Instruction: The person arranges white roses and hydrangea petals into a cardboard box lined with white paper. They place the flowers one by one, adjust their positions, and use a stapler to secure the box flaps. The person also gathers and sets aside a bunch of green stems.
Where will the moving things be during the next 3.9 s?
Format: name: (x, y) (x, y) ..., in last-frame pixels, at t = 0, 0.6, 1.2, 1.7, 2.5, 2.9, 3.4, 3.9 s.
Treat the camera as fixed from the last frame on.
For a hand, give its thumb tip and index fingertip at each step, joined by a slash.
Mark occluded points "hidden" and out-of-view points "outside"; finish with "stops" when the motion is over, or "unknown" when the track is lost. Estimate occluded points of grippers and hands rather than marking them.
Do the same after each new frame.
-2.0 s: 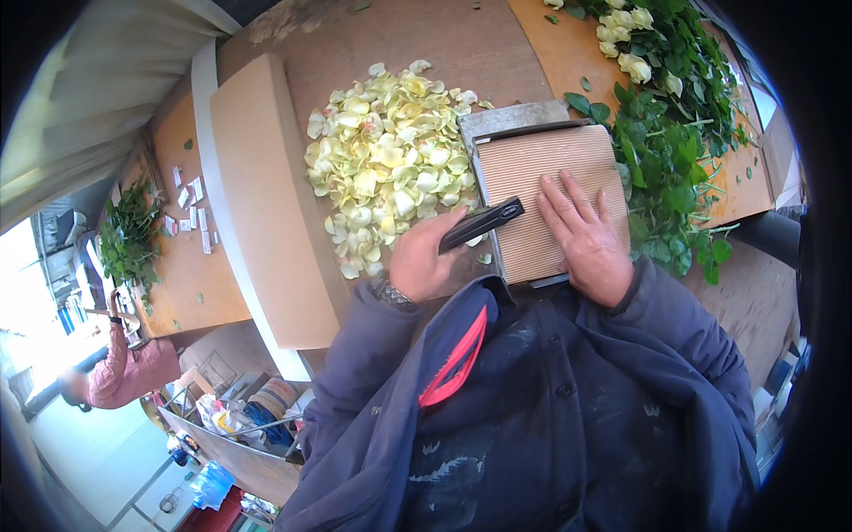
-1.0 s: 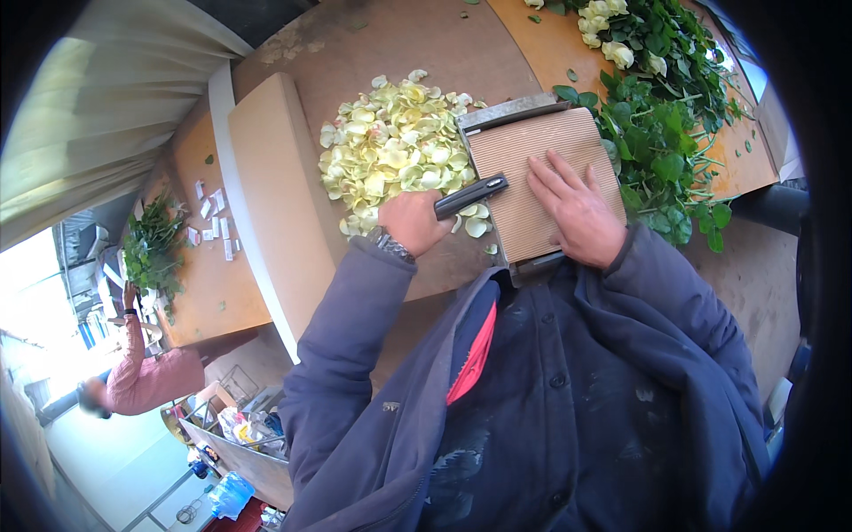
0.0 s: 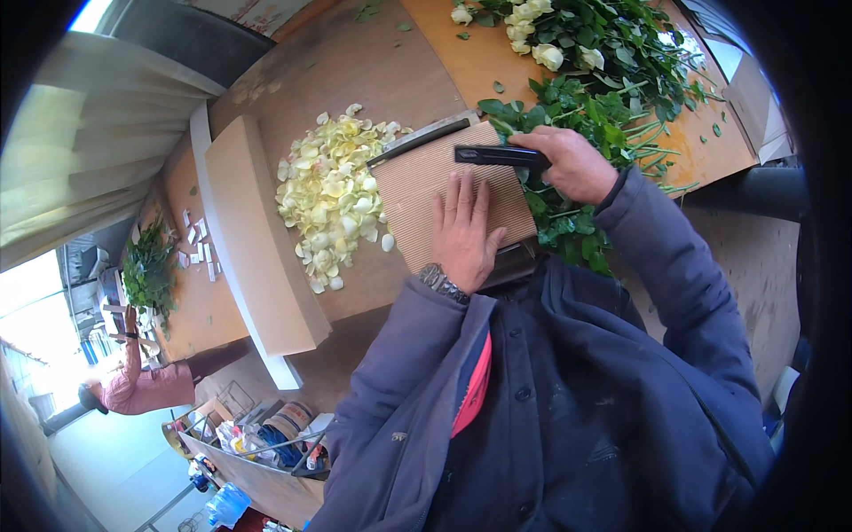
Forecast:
black stapler: (502, 156) (527, 157) (522, 163) (569, 113) (519, 127) (500, 129) (493, 120) (555, 81)
left hand: (503, 231)/(483, 178) (498, 228)/(483, 179) (493, 223)/(482, 173) (475, 140)/(470, 128) (476, 132)/(482, 130) (475, 134)/(480, 130) (491, 197)/(481, 184) (524, 237)/(522, 228)
right hand: (546, 161)/(515, 140) (570, 166)/(545, 152) (557, 165)/(544, 142) (601, 138)/(565, 95) (549, 119)/(527, 104) (511, 111)/(505, 104) (503, 103)/(499, 97) (590, 74)/(578, 58)

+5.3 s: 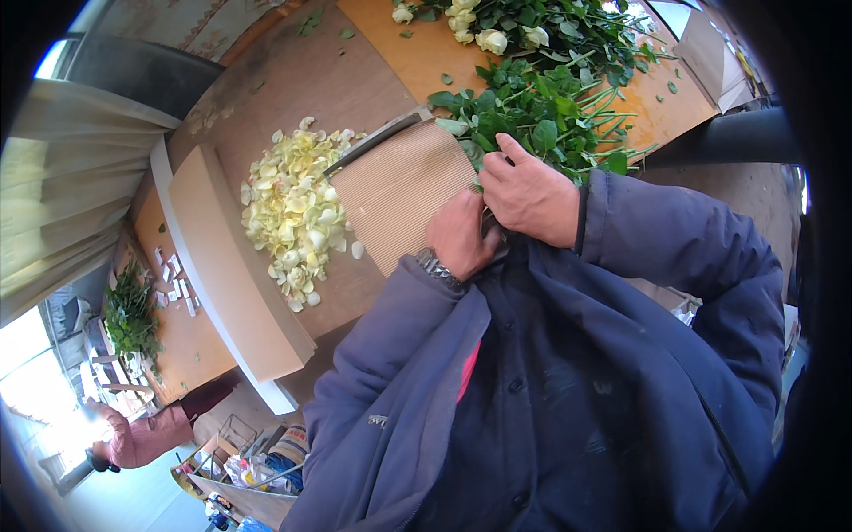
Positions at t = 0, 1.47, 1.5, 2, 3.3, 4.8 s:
leafy rose bunch wrapped in corrugated cardboard: (455, 173) (455, 173) (455, 173) (455, 173) (439, 196) (599, 470)
left hand: (496, 225)/(486, 205) (347, 271)/(326, 277) (350, 273)/(327, 279) (316, 253)/(328, 252) (258, 364)/(212, 308) (618, 464)/(623, 457)
right hand: (508, 200)/(508, 186) (525, 276)/(517, 266) (530, 272)/(524, 265) (547, 240)/(542, 232) (537, 242)/(521, 233) (575, 503)/(579, 496)

